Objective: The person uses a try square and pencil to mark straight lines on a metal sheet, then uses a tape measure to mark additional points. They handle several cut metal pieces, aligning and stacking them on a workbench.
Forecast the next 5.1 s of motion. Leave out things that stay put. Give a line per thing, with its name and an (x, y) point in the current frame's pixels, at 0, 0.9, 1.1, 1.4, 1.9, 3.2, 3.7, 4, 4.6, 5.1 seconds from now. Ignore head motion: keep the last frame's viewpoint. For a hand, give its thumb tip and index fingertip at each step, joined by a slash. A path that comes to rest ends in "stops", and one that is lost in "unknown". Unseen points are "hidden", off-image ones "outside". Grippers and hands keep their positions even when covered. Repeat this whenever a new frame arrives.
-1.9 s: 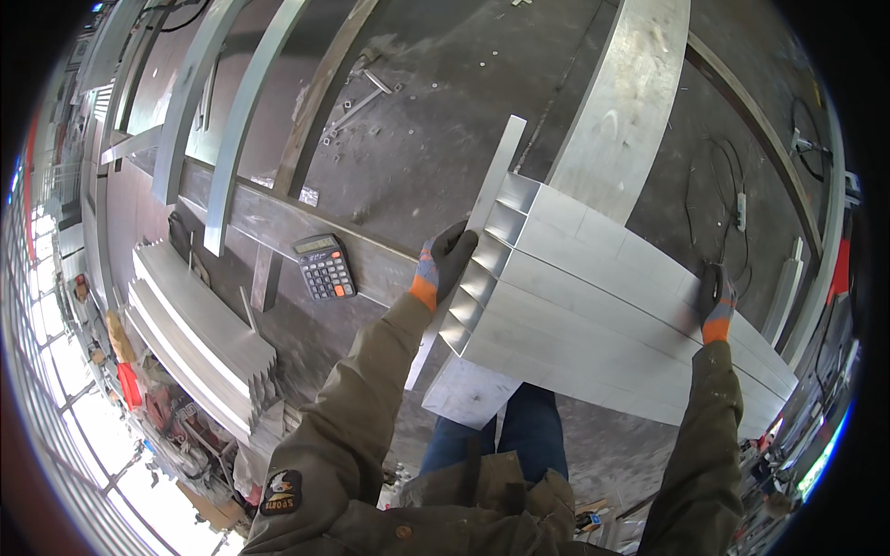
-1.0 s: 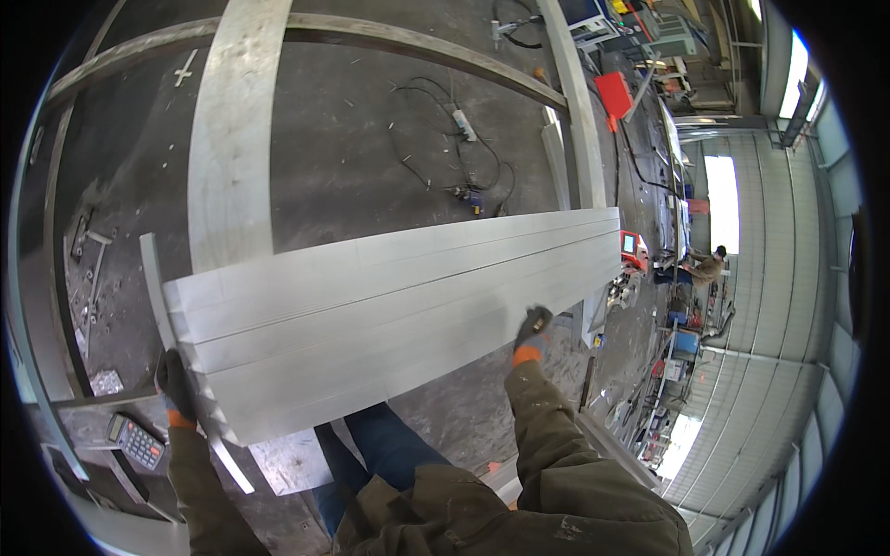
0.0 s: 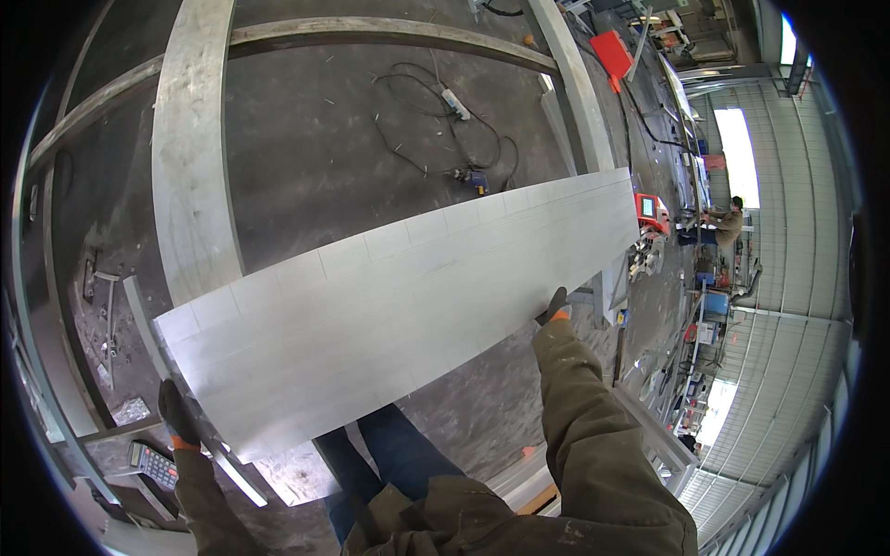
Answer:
thin aluminium bar: (175, 392) (194, 381) (195, 385) (196, 386) (194, 383) (193, 384) (192, 386) (195, 383) (195, 380) (198, 387)
bunch of side-by-side aluminium square tubes: (410, 306) (392, 264) (397, 256) (402, 251) (397, 250) (401, 264) (403, 261) (411, 265) (414, 272) (403, 272)
short pencil: hidden (350, 231) (334, 238) (333, 237) (277, 348) hidden (281, 363) (278, 320) (287, 326) (264, 341)
left hand: (168, 385)/(179, 394) (185, 369)/(190, 358) (184, 367)/(191, 357) (185, 367)/(194, 358) (181, 368)/(193, 357) (182, 370)/(194, 360) (181, 369)/(195, 362) (183, 369)/(194, 359) (189, 371)/(198, 362) (181, 371)/(191, 363)
right hand: (557, 285)/(541, 284) (339, 228)/(326, 205) (325, 233)/(312, 214) (319, 236)/(311, 218) (261, 336)/(239, 318) (258, 425)/(237, 412) (274, 344)/(239, 329) (271, 305)/(248, 285) (269, 316)/(247, 294) (250, 331)/(234, 308)

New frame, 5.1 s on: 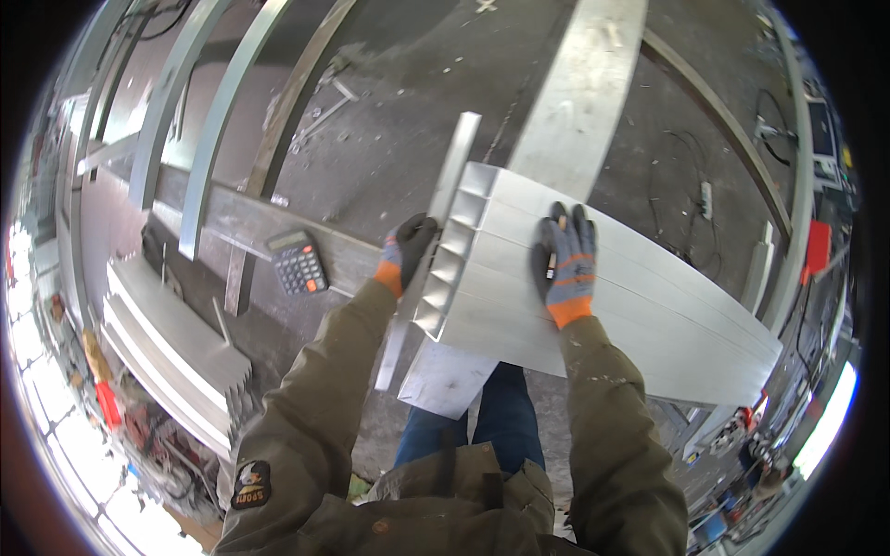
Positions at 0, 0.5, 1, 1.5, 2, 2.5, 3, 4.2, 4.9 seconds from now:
thin aluminium bar: (428, 243) (422, 302) (682, 413) (688, 439) (684, 432) (723, 422) (742, 360) stops
bunch of side-by-side aluminium square tubes: (605, 295) (639, 286) (639, 286) (639, 286) (646, 282) (641, 298) (638, 309) stops
short pencil: (551, 264) (604, 397) (624, 471) hidden hidden hidden hidden hidden hidden
left hand: (431, 219)/(436, 220) (418, 287)/(420, 267) (673, 430)/(671, 420) (748, 345)/(759, 320) (751, 325)/(754, 305) (744, 350)/(756, 329) (740, 364)/(753, 343) stops
right hand: (544, 247)/(549, 221) (460, 396)/(463, 369) (629, 463)/(637, 454) (664, 471)/(664, 468) (669, 472)/(672, 468) (713, 444)/(711, 437) (740, 374)/(740, 365) stops

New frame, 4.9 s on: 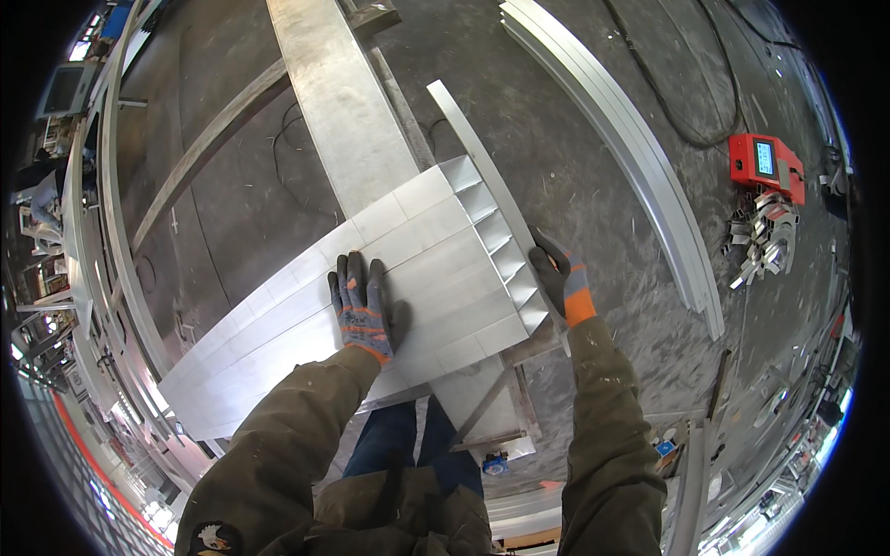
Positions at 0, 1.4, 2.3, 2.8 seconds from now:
left hand: (396, 305)/(375, 261) (375, 236)/(349, 213) (373, 240)/(350, 216) (380, 238)/(351, 217)

